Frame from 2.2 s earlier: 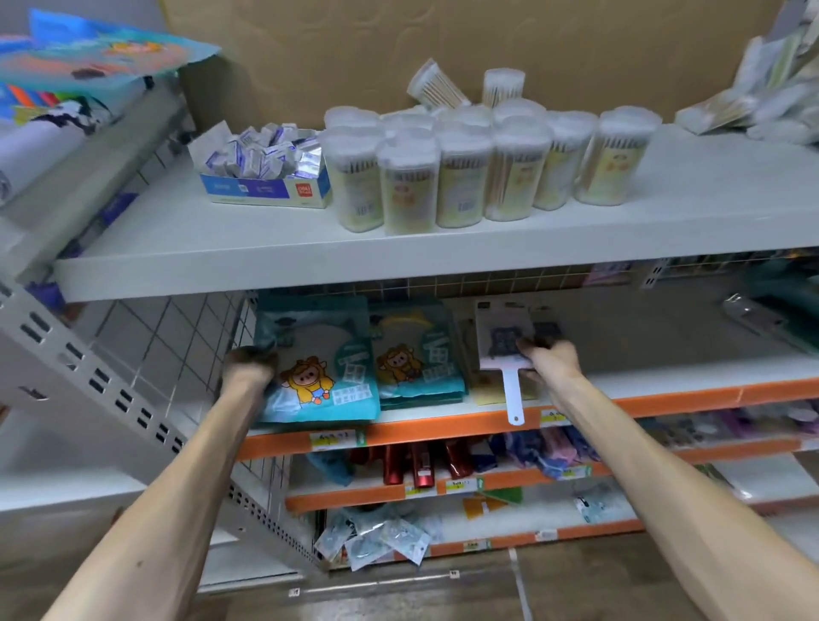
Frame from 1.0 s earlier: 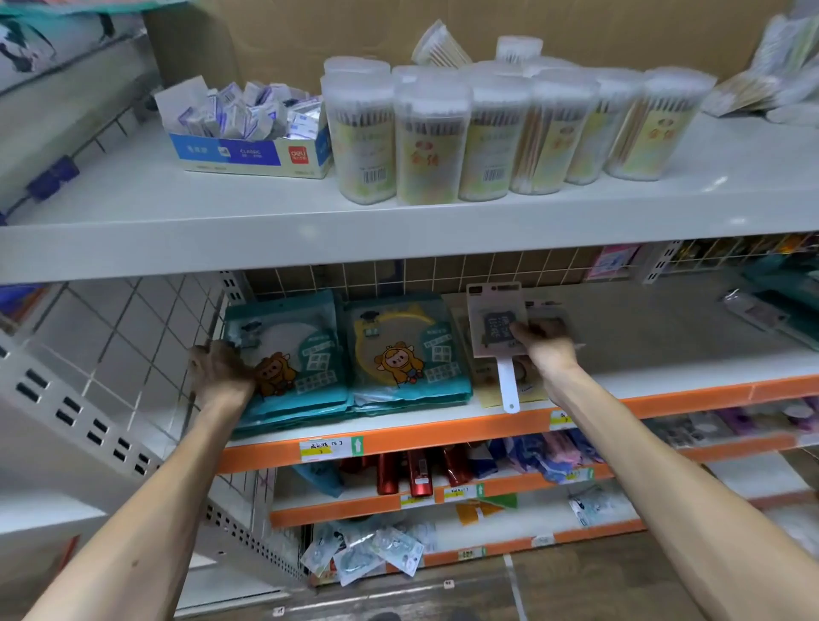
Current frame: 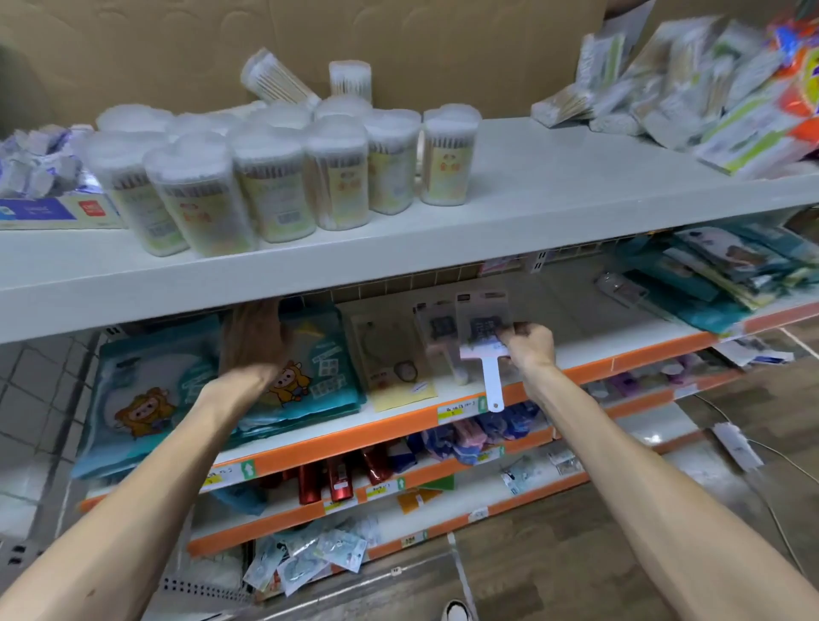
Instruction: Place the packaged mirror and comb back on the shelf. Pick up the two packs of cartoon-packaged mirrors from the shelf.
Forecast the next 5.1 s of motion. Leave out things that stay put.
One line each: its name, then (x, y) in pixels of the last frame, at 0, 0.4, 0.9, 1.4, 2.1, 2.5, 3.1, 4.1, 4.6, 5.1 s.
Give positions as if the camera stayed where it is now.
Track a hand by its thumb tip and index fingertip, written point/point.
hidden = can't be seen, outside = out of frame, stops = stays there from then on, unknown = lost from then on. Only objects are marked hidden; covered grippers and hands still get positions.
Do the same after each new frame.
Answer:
packaged white-handled comb: (484, 333) (468, 327) (448, 327) (447, 329) (447, 329) (447, 329) hidden hidden hidden hidden
left hand: (282, 328)/(285, 293) (319, 341)/(309, 302) (378, 346)/(372, 302) (395, 373)/(361, 338) (532, 354)/(527, 303) (743, 378)/(741, 324) outside (800, 261)/(785, 226) (776, 259)/(758, 231) (756, 266)/(734, 257)
right hand: (498, 329)/(499, 329) (476, 322)/(479, 324) (449, 315)/(454, 324) (457, 321)/(477, 314) (585, 350)/(593, 308) outside outside outside outside/(818, 233) (803, 253)/(791, 228)

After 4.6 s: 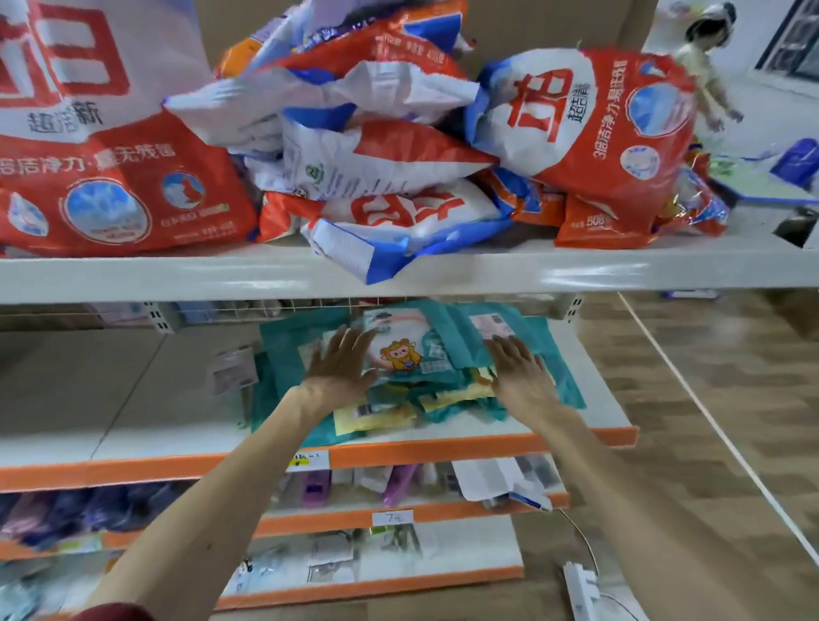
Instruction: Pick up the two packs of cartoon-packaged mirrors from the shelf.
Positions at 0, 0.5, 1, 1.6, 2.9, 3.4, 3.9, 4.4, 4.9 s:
teal cartoon pack with orange mirror: (403, 344) (403, 344) (403, 344) (387, 366) (386, 367) (383, 372) (385, 366) (379, 362) (318, 388)
teal cartoon pack with orange mirror: (486, 333) (486, 333) (486, 333) (484, 358) (502, 349) (503, 376) (501, 375) (500, 372) (434, 376)
left hand: (379, 369)/(375, 326) (385, 373)/(387, 355) (389, 366)/(359, 349) (374, 373)/(360, 343) (374, 371)/(372, 356) (376, 371)/(336, 362) (372, 368)/(354, 361) (358, 350)/(348, 350) (277, 392)/(270, 393)
right hand: (499, 377)/(488, 341) (501, 365)/(494, 328) (511, 388)/(486, 346) (506, 395)/(498, 377) (532, 326)/(525, 327) (518, 384)/(531, 385) (527, 380)/(535, 383) (525, 377)/(535, 381) (470, 355)/(466, 353)

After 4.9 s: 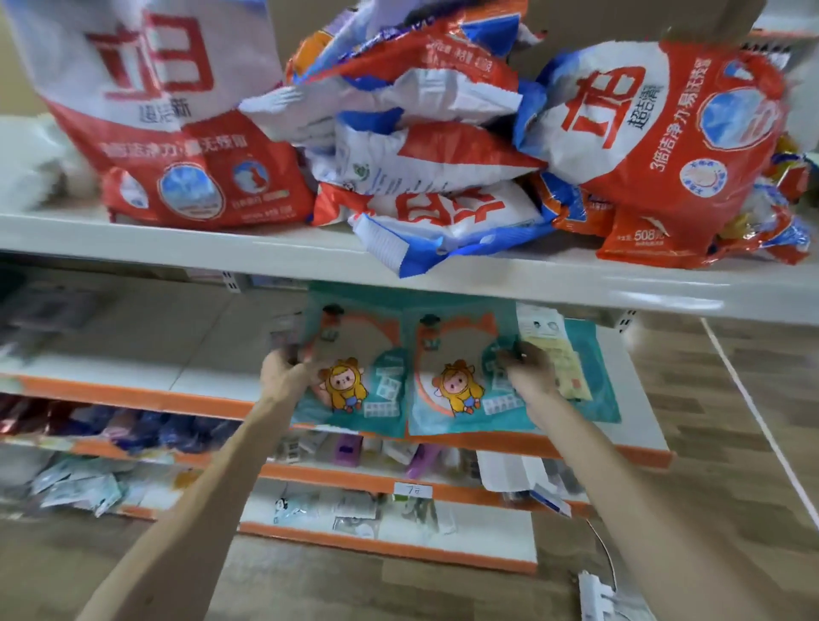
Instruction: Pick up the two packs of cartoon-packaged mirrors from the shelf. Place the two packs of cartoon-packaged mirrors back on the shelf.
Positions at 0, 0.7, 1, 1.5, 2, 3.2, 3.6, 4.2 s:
teal cartoon pack with orange mirror: (354, 361) outside outside outside outside outside outside outside
teal cartoon pack with orange mirror: (465, 366) (58, 470) outside outside outside outside outside outside
left hand: (318, 360)/(312, 359) outside outside outside outside outside outside outside
right hand: (502, 352)/(499, 349) (94, 442)/(88, 445) outside outside outside outside outside outside

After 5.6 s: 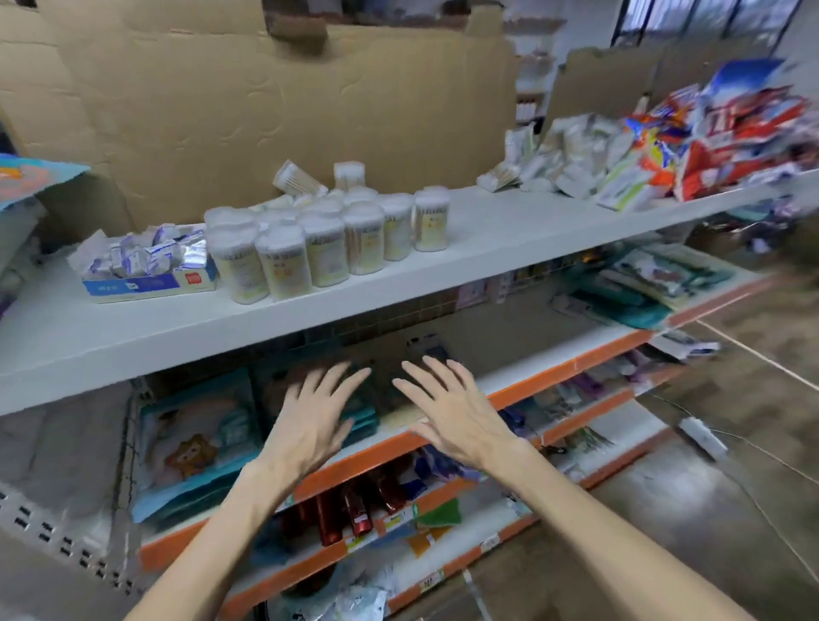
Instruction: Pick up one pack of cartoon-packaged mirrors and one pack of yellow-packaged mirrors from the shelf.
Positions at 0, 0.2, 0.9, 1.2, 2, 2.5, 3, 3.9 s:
left hand: (349, 428)/(364, 371) (469, 404)/(491, 356) outside/(801, 360) outside (818, 279)/outside (719, 273)/(709, 247) (682, 263)/(669, 242) (677, 278)/(657, 272)
right hand: (409, 429)/(403, 383) (521, 428)/(517, 381) outside outside outside (769, 263)/(757, 246) (726, 253)/(717, 238) (696, 263)/(695, 254)

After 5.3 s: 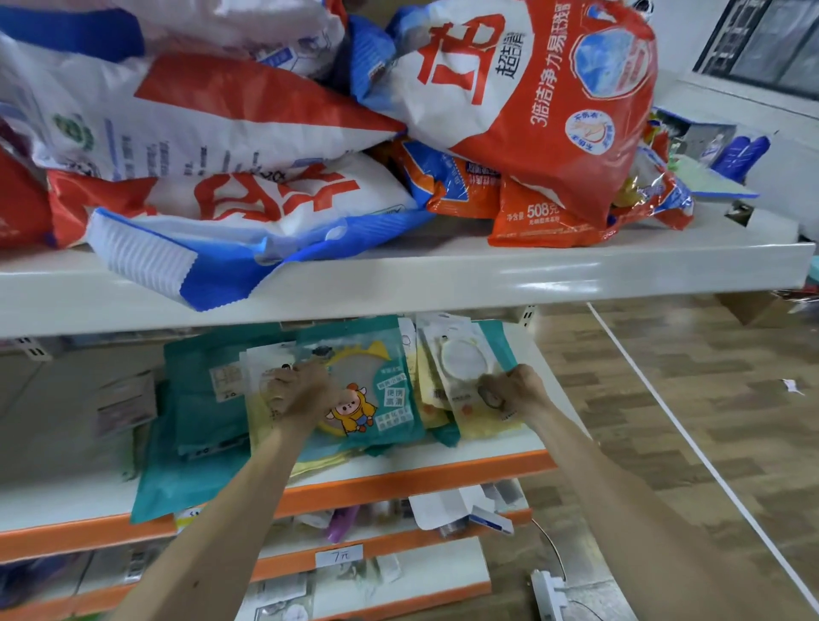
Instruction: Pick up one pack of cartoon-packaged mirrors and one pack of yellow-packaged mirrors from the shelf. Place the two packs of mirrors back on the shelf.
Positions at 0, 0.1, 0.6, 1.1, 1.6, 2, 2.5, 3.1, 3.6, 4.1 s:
teal cartoon pack with yellow mirror: (357, 388) (361, 387) (361, 387) (347, 382) (202, 424) outside hidden hidden hidden outside
yellow pack with hand mirror: (471, 380) (470, 380) (479, 386) (486, 393) (377, 395) outside outside outside outside outside
left hand: (357, 398)/(300, 372) (370, 396)/(311, 381) (355, 381)/(327, 366) (332, 348)/(330, 335) (143, 436)/(134, 436) outside unknown
right hand: (482, 387)/(495, 393) (477, 371)/(493, 383) (477, 378)/(490, 378) (502, 379)/(507, 379) (393, 367)/(389, 373) (4, 506)/(29, 510) outside outside outside outside

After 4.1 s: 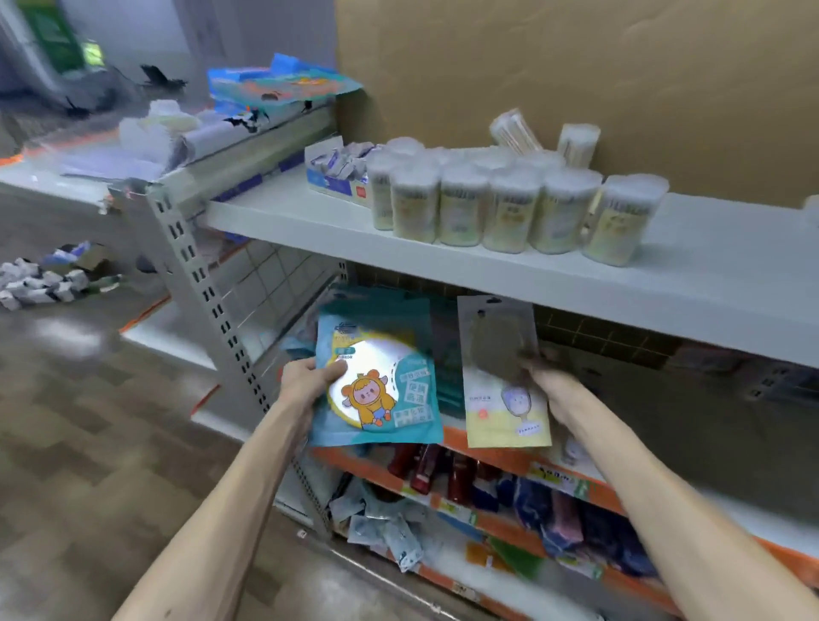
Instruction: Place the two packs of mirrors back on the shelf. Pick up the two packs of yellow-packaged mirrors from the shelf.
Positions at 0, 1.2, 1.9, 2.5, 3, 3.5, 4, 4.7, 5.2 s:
teal cartoon pack with yellow mirror: (375, 371) (438, 353) (439, 349) (439, 345) (439, 345) (439, 345) hidden hidden hidden
yellow pack with hand mirror: (503, 371) (532, 380) (517, 388) (512, 394) (512, 394) (512, 394) hidden hidden hidden
left hand: (348, 370)/(345, 373) (406, 323)/(397, 327) unknown
right hand: (512, 358)/(515, 353) (549, 365)/(552, 372) (532, 377)/(542, 379) (526, 391)/(541, 359) (638, 424)/(667, 409) outside outside unknown

